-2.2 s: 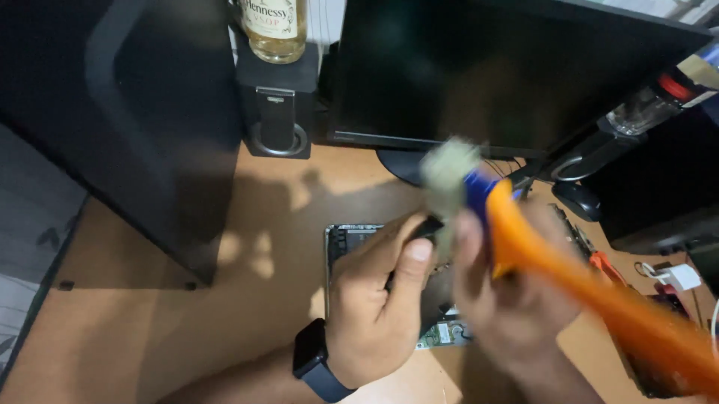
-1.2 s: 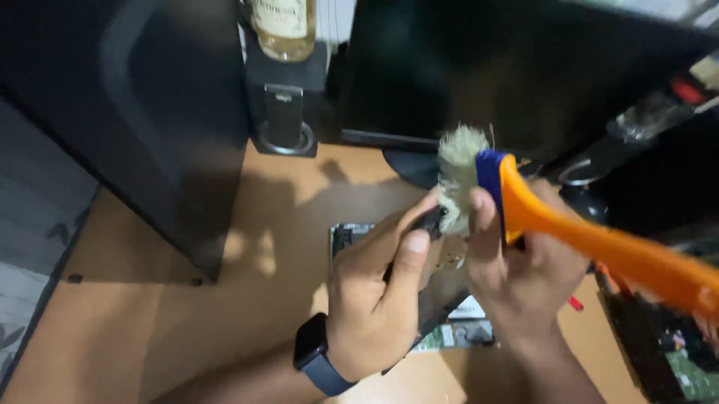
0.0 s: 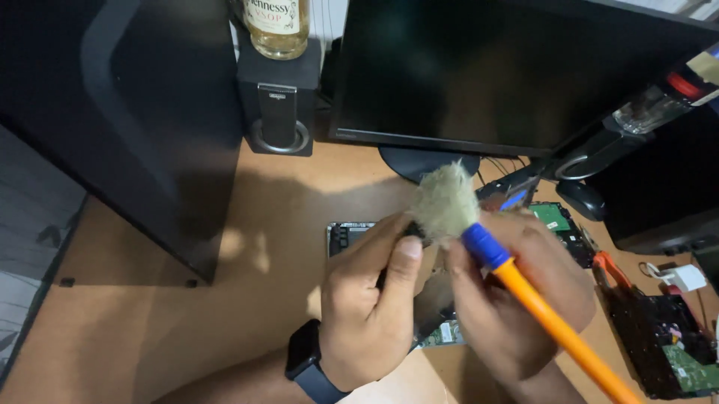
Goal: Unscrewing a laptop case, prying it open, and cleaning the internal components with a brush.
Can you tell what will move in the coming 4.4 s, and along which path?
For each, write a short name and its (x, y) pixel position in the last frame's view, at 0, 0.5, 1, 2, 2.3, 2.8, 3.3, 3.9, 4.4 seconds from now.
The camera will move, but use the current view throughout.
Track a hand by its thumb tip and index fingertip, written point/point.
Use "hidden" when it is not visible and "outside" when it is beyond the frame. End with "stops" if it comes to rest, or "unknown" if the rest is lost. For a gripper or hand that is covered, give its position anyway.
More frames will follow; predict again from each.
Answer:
orange-handled brush: (497, 260) (529, 238) (502, 250) (473, 258) (620, 200) outside (673, 220) (682, 167) (527, 249)
black laptop bottom cover: (438, 281) (456, 278) (440, 278) (425, 288) (467, 263) (483, 244) (469, 242) (525, 285) (492, 305)
left hand: (415, 242)/(433, 214) (420, 241)/(444, 203) (417, 238)/(433, 202) (406, 232)/(428, 219) (393, 221)/(419, 185) (354, 179)/(374, 153) (348, 174)/(359, 160) (506, 262)/(521, 224) (494, 254)/(464, 264)
right hand: (455, 230)/(475, 217) (491, 211)/(494, 193) (460, 241)/(475, 258) (448, 241)/(452, 222) (579, 194)/(588, 203) (718, 211)/(687, 202) (654, 218)/(636, 213) (654, 165)/(672, 117) (543, 250)/(527, 256)

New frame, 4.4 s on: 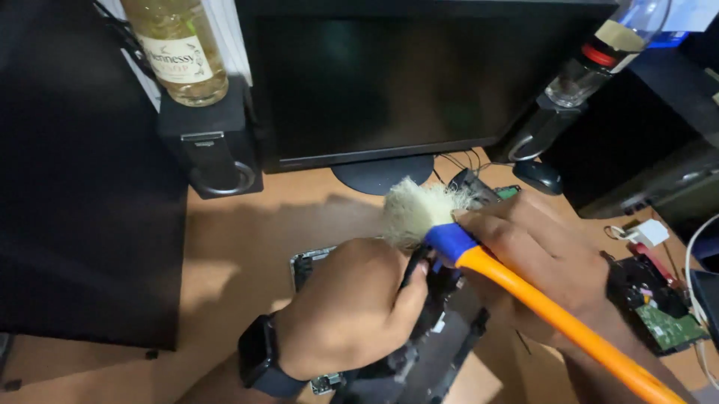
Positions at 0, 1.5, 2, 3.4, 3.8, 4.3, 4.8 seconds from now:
orange-handled brush: (466, 254) (541, 213) (537, 214) (661, 317) (617, 308) (477, 176) (464, 145)
black laptop bottom cover: (438, 320) (423, 316) (423, 309) (429, 293) (426, 297) (408, 303) (398, 301)
left hand: (427, 269)/(404, 283) (403, 262)/(419, 222) (397, 266)/(397, 254) (386, 242)/(396, 229) (393, 246)/(414, 223) (377, 246)/(359, 261) (381, 237)/(346, 260)
right hand: (479, 253)/(469, 259) (478, 239)/(483, 244) (482, 255)/(510, 249) (584, 305)/(568, 287) (567, 283)/(562, 260) (453, 185)/(467, 177) (447, 187)/(467, 170)

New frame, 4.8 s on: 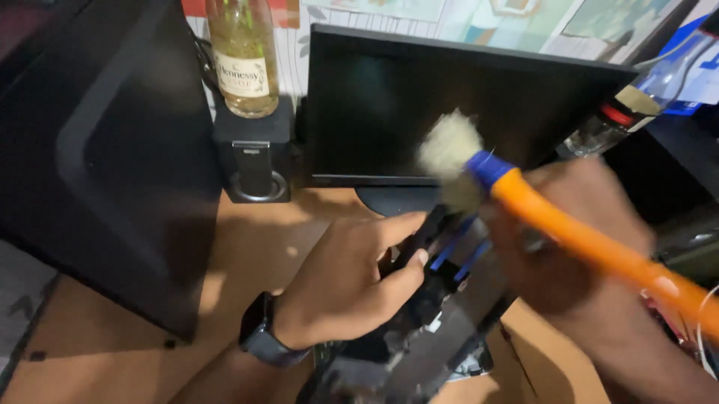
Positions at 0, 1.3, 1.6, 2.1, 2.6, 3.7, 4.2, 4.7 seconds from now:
orange-handled brush: (503, 182) (473, 277) (435, 328) (580, 237) (452, 319) (607, 284) (604, 299) (639, 335)
black laptop bottom cover: (433, 314) (425, 296) (440, 264) (441, 260) (447, 245) (410, 170) (531, 359) (511, 313)
left hand: (420, 254)/(387, 271) (402, 238)/(426, 218) (400, 234)/(411, 232) (397, 209)/(410, 185) (396, 201)/(406, 174) (331, 179)/(329, 184) (468, 341)/(500, 325) (406, 307)/(430, 259)
right hand: (485, 217)/(502, 204) (523, 309)/(526, 313) (478, 330)/(484, 321) (544, 246)/(561, 260) (489, 347)/(483, 307) (563, 300)/(559, 321) outside/(596, 403) unknown

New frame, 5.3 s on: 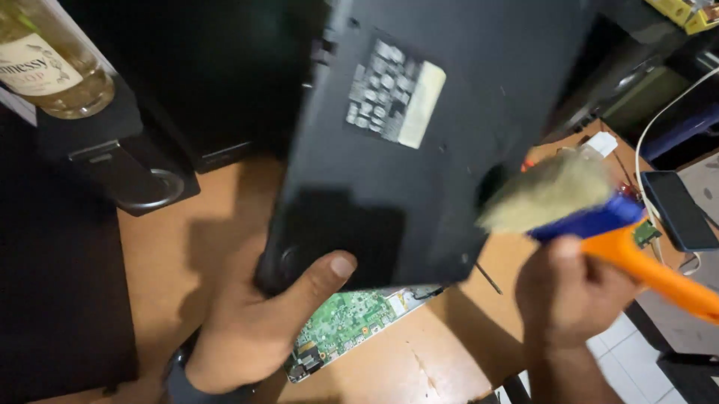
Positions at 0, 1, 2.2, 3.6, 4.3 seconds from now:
orange-handled brush: (595, 232) (567, 187) (680, 74) (520, 263) (520, 263)
black laptop bottom cover: (427, 135) (362, 94) (445, 190) (302, 188) (332, 191)
left hand: (343, 257)/(344, 239) (356, 269)/(323, 248) (329, 282)/(320, 276) (139, 208)/(128, 173) (246, 159)/(261, 168)
right hand: (570, 240)/(576, 225) (528, 202)/(532, 236) (627, 89)/(642, 107) (545, 270)/(537, 238) (541, 270)/(533, 240)

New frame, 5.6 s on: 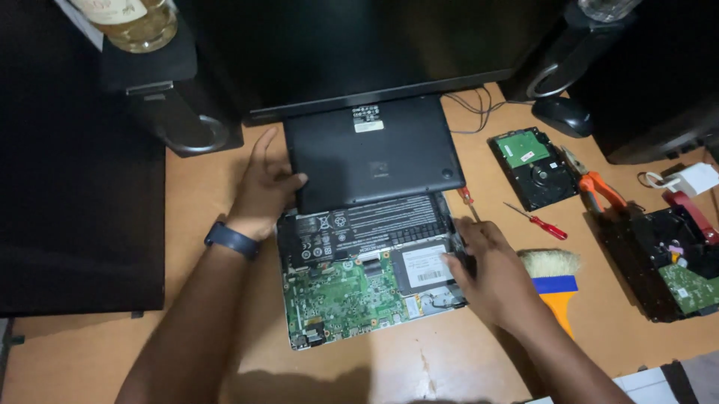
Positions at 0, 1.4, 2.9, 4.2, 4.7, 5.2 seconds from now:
left hand: (309, 177)/(277, 127) (311, 185)/(294, 144) (286, 235)/(284, 238) (276, 210)/(296, 205) stops
right hand: (449, 256)/(461, 222) (455, 241)/(462, 204) (443, 245)/(462, 206) (457, 241)/(458, 214) (469, 239)/(464, 220) (462, 236)/(466, 218)

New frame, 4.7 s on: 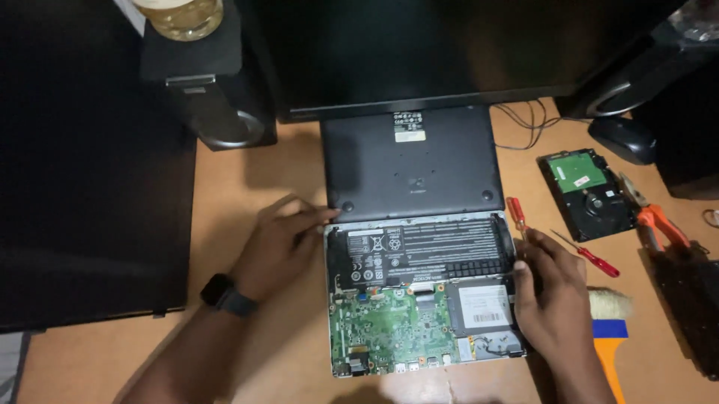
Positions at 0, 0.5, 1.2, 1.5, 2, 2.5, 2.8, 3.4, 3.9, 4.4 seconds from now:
left hand: (319, 225)/(340, 211) (318, 227)/(339, 214) (320, 229)/(335, 211) (322, 226)/(337, 213) (324, 227)/(342, 214) (320, 229)/(340, 216) (325, 230)/(338, 226) (319, 251)/(340, 226) (320, 258)/(339, 225) (320, 259)/(338, 225)
right hand: (523, 266)/(516, 244) (517, 263)/(518, 241) (515, 261)/(521, 235) (514, 264)/(523, 236) (513, 264)/(519, 236) (527, 264)/(526, 236) (523, 270)/(515, 248) (524, 267)/(517, 244) (521, 265)/(515, 238) (538, 269)/(524, 235)

